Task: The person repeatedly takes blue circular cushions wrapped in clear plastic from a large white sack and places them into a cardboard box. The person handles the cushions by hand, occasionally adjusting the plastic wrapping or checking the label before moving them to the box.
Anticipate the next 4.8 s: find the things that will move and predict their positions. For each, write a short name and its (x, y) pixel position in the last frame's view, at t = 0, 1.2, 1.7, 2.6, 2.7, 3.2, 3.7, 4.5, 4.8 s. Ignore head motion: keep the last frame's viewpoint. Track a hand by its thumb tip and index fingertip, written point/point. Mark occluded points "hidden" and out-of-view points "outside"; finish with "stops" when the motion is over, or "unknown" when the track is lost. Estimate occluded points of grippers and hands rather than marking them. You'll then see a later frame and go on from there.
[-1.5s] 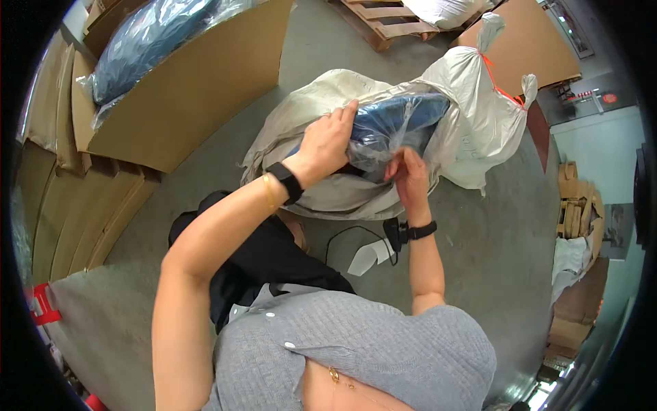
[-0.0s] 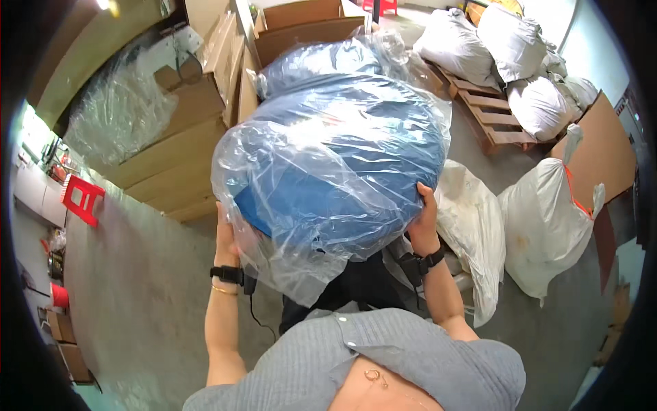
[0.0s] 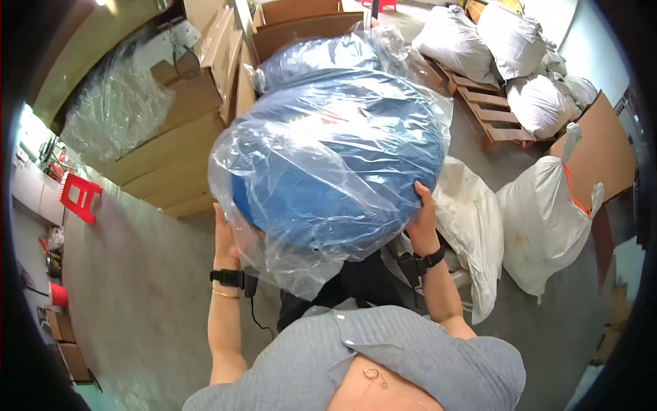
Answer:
blue round cushion in clear plastic: (334, 164) (325, 163) (328, 165) (324, 91) (324, 78) (345, 110) (340, 103) (345, 164) (334, 123)
left hand: (221, 204)/(242, 194) (295, 324)/(303, 315) (215, 201)/(215, 192) (199, 159)/(196, 144) (183, 162)/(179, 145) (156, 196)/(175, 188) (271, 239)/(259, 219) (268, 209)/(276, 199) (210, 160)/(230, 151)
right hand: (417, 184)/(406, 176) (430, 164)/(421, 164) (454, 247)/(456, 252) (464, 145)/(454, 139) (474, 143)/(464, 133) (507, 133)/(497, 132) (481, 151)/(473, 147) (438, 190)/(427, 189) (464, 141)/(436, 116)

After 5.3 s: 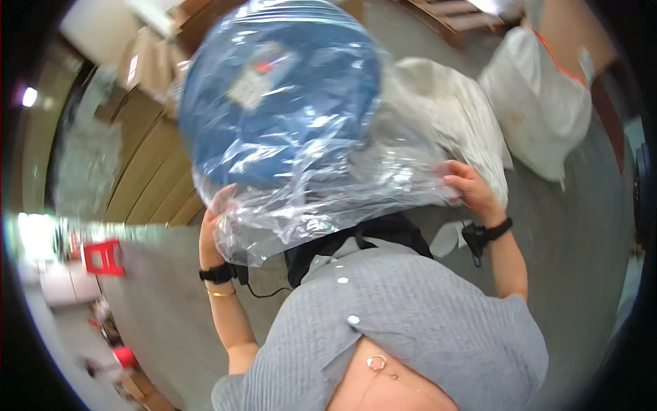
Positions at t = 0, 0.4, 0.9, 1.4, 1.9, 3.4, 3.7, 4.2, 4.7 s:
blue round cushion in clear plastic: (279, 98) (290, 96) (314, 98) (288, 93) (279, 96) (234, 108) (243, 102) (248, 97) (277, 92)
white sheet of warning labels: (448, 238) (448, 238) (479, 251) (469, 176) (365, 130) (292, 162) (307, 172) (302, 166) (358, 166)
small white warning sticker: hidden hidden hidden hidden hidden (240, 116) (234, 69) (230, 82) (230, 82)
left hand: (230, 210)/(228, 189) (259, 197)/(233, 164) (312, 174)/(322, 166) (324, 151)/(309, 115) (311, 211)/(292, 169) (285, 164)/(280, 164) (307, 178)/(300, 178) (301, 176)/(295, 176) (290, 160)/(286, 153)
right hand: (450, 183)/(441, 176) (450, 283)/(449, 287) (462, 262)/(465, 272) (469, 194)/(466, 186) (389, 130)/(373, 100) (259, 98)/(257, 92) (244, 61)/(248, 58) (268, 72)/(276, 65) (387, 165)/(377, 157)

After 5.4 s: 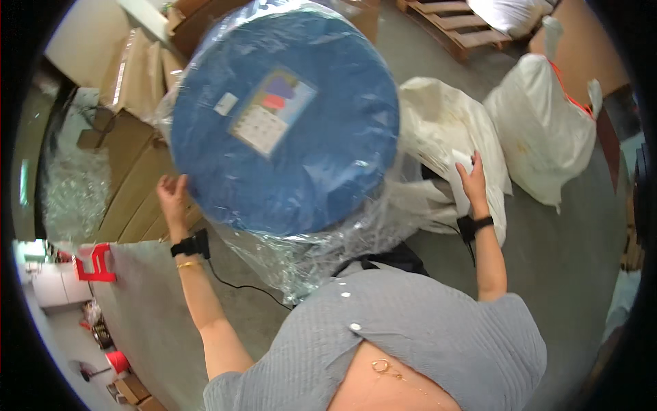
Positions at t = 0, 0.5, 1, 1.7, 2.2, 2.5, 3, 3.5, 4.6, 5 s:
blue round cushion in clear plastic: (285, 121) (278, 121) (255, 5) (302, 34) stops
blue round cushion in clear plastic: (414, 172) (414, 172) (414, 172) (414, 172) (414, 172) (412, 189) (417, 196) (420, 201) (416, 194) (418, 192)
left hand: (182, 177)/(173, 173) (202, 191)/(214, 176) (190, 48)/(198, 41) (263, 193)/(266, 175) (264, 199)/(264, 186) (267, 194)/(267, 182) (264, 201)/(263, 190) (267, 198)/(267, 185) (263, 199)/(262, 188) (261, 202)/(260, 190)
right hand: (457, 165)/(474, 152) (396, 163)/(392, 146) outside (429, 183)/(429, 179) (436, 207)/(439, 204) (402, 211)/(407, 208) (424, 198)/(422, 199) (425, 211)/(427, 211) (415, 204)/(424, 197) (420, 204)/(427, 199)

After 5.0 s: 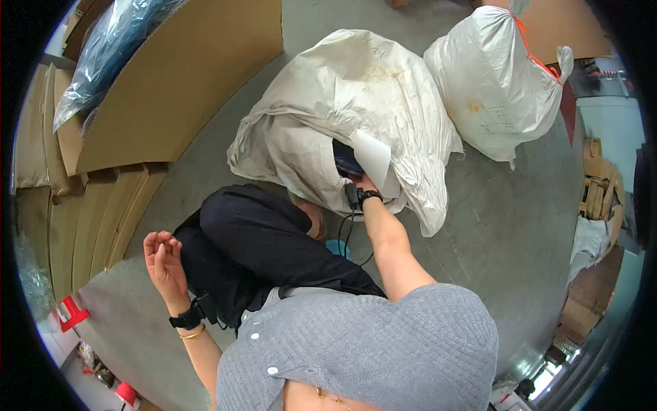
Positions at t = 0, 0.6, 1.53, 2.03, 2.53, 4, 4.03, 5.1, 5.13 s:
blue round cushion in clear plastic: (347, 160) (342, 169) (326, 191) (330, 199) (157, 189) (58, 303) (60, 307) (77, 268) (76, 273)
white sheet of warning labels: (373, 157) (373, 157) (373, 157) (390, 176) (370, 171) hidden hidden hidden hidden
left hand: (160, 247)/(154, 233) (170, 233)/(166, 220) (304, 186)/(299, 178) (275, 132)/(271, 116) unknown
right hand: (351, 172)/(359, 163) (371, 181)/(371, 173) (394, 212)/(413, 186) (406, 190)/(399, 181) (377, 185)/(389, 175) unknown

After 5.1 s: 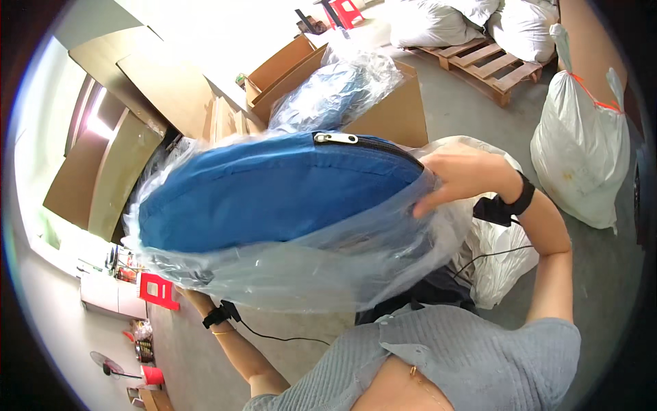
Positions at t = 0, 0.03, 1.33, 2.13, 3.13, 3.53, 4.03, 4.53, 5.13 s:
blue round cushion in clear plastic: (282, 211) (280, 211) (276, 224) (288, 220) (317, 218) (268, 176) (348, 197) (350, 203) (356, 193)
left hand: (186, 268)/(183, 260) (186, 269)/(183, 261) (189, 278)/(185, 270) (194, 281)/(189, 274) (178, 272)/(172, 263) (143, 230)/(133, 220) (274, 246)/(285, 236) (305, 285)/(314, 291) (271, 231)/(275, 230)
right hand: (407, 205)/(399, 165) (410, 201)/(399, 159) (416, 224)/(416, 214) (418, 133)/(415, 157) (467, 229)/(453, 213) (522, 192)/(509, 169) (427, 154)/(421, 153) (468, 240)/(466, 241) (443, 171)/(446, 170)

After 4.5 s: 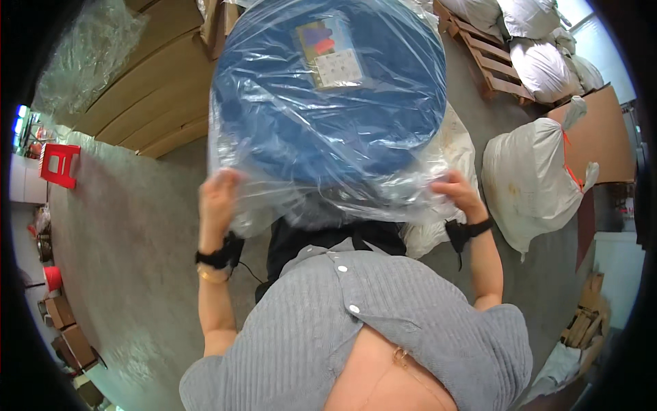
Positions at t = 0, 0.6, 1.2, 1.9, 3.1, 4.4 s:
blue round cushion in clear plastic: (331, 90) (332, 84) (323, 14) (336, 12) (348, 77) (350, 96)
left hand: (233, 173)/(241, 183) (206, 92)/(208, 94) (151, 106)/(176, 88) (142, 130)/(159, 102) (236, 112)/(243, 109) (313, 241)/(331, 232)
right hand: (431, 191)/(426, 190) (432, 114)/(429, 114) (473, 85)/(475, 76) (534, 77)/(513, 64) (460, 98)/(456, 93) (437, 180)/(434, 176)

